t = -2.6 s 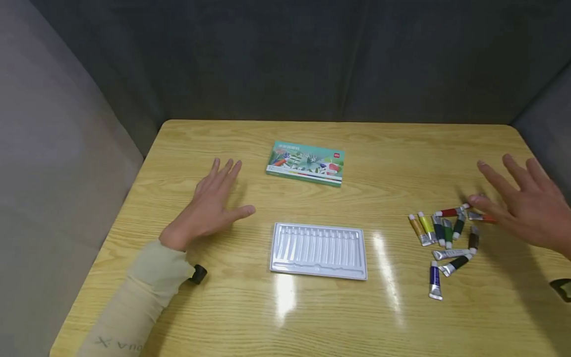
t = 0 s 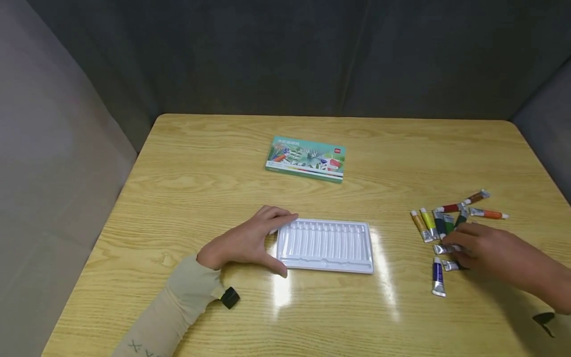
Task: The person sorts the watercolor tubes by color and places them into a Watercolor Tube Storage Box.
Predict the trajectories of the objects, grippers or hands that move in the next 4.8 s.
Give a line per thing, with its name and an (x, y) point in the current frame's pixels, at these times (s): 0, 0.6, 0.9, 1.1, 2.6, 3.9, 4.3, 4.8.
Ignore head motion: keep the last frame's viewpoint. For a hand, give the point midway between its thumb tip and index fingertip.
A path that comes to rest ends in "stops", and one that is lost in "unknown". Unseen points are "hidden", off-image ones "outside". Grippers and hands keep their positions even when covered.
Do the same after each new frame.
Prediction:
white paint tube: (448, 249) (437, 246) (425, 242) (410, 239) (323, 228) hidden hidden hidden
right hand: (448, 250) (440, 248) (426, 246) (414, 242) (330, 227) (301, 238) stops

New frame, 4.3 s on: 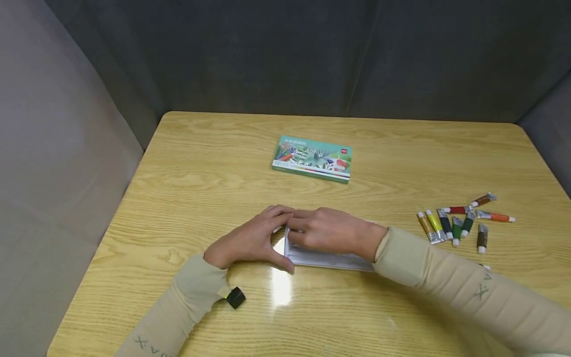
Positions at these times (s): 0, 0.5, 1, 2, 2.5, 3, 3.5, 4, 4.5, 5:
right hand: (307, 235) (304, 238) (307, 238) (305, 238) (307, 237) (307, 237) (301, 236) (308, 236) (321, 231) (343, 222)

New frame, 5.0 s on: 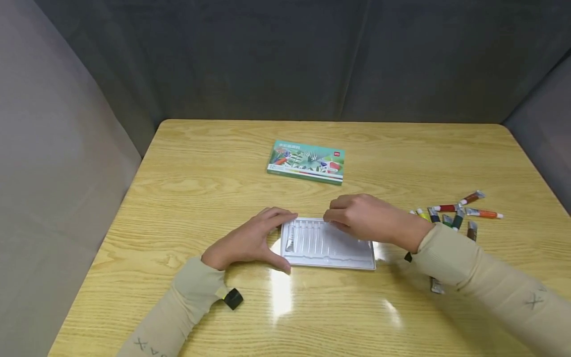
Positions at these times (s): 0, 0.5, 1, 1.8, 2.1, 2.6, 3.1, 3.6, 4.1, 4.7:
right hand: (336, 221) (363, 209) (392, 205) (423, 216) (425, 215) (422, 214) (424, 210) (420, 211) (422, 208) (412, 208)

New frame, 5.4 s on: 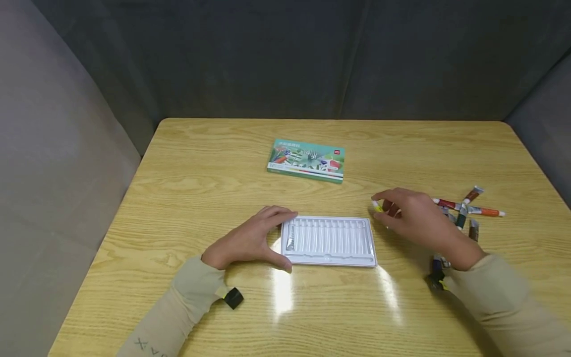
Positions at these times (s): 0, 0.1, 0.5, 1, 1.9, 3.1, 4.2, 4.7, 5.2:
lemon yellow paint tube: (382, 211) (377, 211) (354, 213) (329, 215) (299, 228) (297, 232) stops
right hand: (380, 208) (376, 208) (352, 209) (331, 211) (304, 223) (305, 228) (305, 228) (330, 227) (366, 220)

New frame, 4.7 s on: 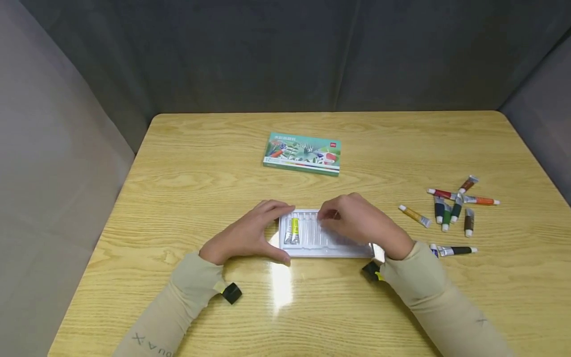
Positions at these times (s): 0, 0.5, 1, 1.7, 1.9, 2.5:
ochre yellow paint tube: (415, 216) (415, 216) (415, 216) (413, 214) (409, 211) (389, 198)
right hand: (328, 221) (363, 213) (399, 206) (410, 210) (404, 207) (386, 194)

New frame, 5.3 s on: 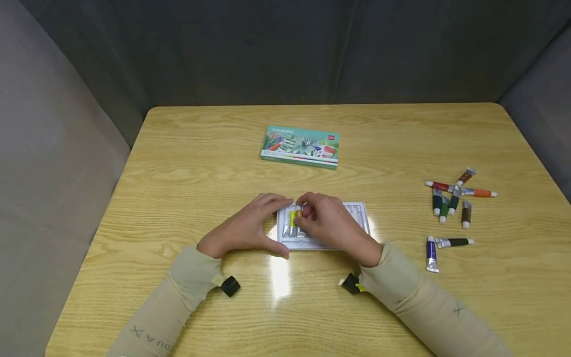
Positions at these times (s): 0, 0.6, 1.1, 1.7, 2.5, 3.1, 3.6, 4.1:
right hand: (304, 212) (308, 214) (306, 219) (305, 219) (306, 221) (324, 206) (361, 183) (407, 166)

